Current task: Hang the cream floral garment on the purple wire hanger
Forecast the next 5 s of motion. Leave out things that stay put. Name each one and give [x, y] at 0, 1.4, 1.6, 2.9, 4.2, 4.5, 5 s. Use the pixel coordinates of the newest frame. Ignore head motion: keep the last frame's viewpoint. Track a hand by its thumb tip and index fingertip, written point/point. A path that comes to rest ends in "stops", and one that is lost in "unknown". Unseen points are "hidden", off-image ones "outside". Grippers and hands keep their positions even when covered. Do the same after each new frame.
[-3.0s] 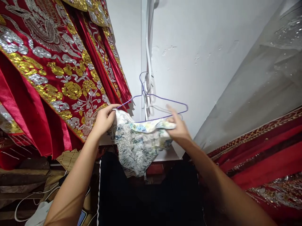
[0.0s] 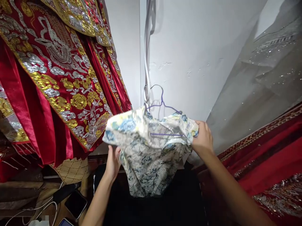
cream floral garment: [149, 151] [150, 144] [155, 144] [148, 141] [161, 158] [148, 155] [144, 157]
purple wire hanger: [163, 112] [152, 112] stops
right hand: [188, 134]/[191, 124] [156, 169]/[161, 182] [153, 170]/[154, 182] [158, 156]/[160, 168] [167, 133]/[164, 136] [159, 122]/[156, 123] [168, 129]/[168, 132]

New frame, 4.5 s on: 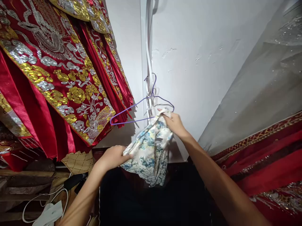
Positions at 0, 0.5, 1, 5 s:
left hand: [132, 156]/[125, 160] [124, 146]/[119, 149] [127, 140]/[122, 139] [140, 164]/[137, 154]
right hand: [162, 116]/[159, 117] [171, 124]/[172, 127] [180, 124]/[183, 128] [160, 153]/[157, 162]

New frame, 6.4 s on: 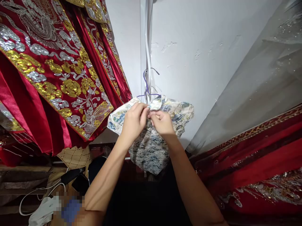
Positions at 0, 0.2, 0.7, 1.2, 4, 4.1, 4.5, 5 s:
cream floral garment: [150, 135] [144, 131] [153, 140] [149, 163] [123, 156] [138, 139] [143, 136] [147, 138]
purple wire hanger: [148, 95] [148, 95] [148, 95] [148, 95] [148, 113] [161, 101] [149, 98] [152, 101]
left hand: [148, 108]/[149, 109] [109, 107]/[113, 107] [129, 140]/[130, 141] [147, 141]/[153, 141] [134, 121]/[134, 110] [115, 123]/[125, 117] [136, 149]/[133, 141] [147, 162]/[141, 152]
right hand: [150, 116]/[148, 120] [149, 132]/[148, 138] [157, 150]/[159, 160] [149, 155]/[148, 154] [159, 135]/[164, 107] [170, 125]/[179, 101] [163, 122]/[162, 99] [151, 155]/[157, 163]

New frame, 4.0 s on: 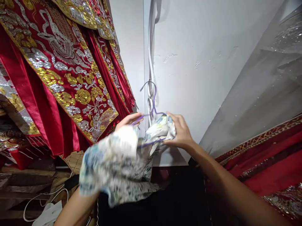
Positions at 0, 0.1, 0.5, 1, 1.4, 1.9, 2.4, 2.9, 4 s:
cream floral garment: [127, 160] [142, 144] [147, 141] [151, 143] [155, 138] [156, 139] [158, 143] [150, 134] [151, 165]
purple wire hanger: [152, 119] [165, 108] [153, 104] [156, 107] stops
left hand: [139, 126]/[139, 116] [120, 128]/[129, 122] [140, 154]/[136, 146] [151, 167]/[145, 158] [157, 169]/[156, 167] [159, 167]/[157, 170] [159, 117]/[161, 115] [115, 131]/[115, 133] [144, 152]/[138, 164]
right hand: [163, 140]/[167, 114] [174, 131]/[182, 107] [166, 128]/[165, 106] [155, 161]/[161, 169] [156, 167]/[160, 179] [166, 107]/[163, 114] [160, 117]/[157, 124] [153, 143]/[152, 150] [151, 144]/[151, 147]

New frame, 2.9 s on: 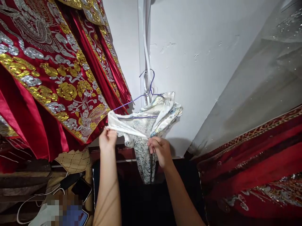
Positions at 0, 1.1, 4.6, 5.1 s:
cream floral garment: [146, 131] [148, 163] [165, 165] [115, 178]
purple wire hanger: [145, 102] [145, 102] [134, 112] [116, 140]
left hand: [110, 129]/[109, 131] [140, 150]/[134, 163] [139, 112]/[135, 115] [139, 118]/[142, 120]

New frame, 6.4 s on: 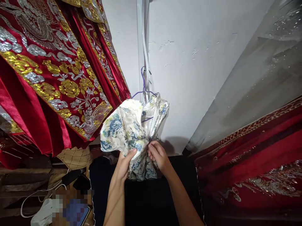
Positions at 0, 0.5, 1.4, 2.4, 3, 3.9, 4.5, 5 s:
cream floral garment: [137, 135] [139, 137] [141, 132] [139, 136] [158, 145] [141, 146] [146, 141] [163, 129]
purple wire hanger: [144, 96] [144, 96] [144, 96] [144, 96] [144, 96] [144, 96] [154, 98] [149, 92]
left hand: [137, 147]/[132, 139] [121, 148]/[111, 146] [143, 154]/[143, 150] unknown
right hand: [149, 144]/[150, 150] [150, 148]/[155, 157] [148, 101]/[150, 106] [155, 143]/[155, 154] [166, 142]/[148, 148] [163, 121]/[157, 116] [171, 120]/[170, 108] [198, 96]/[192, 100]

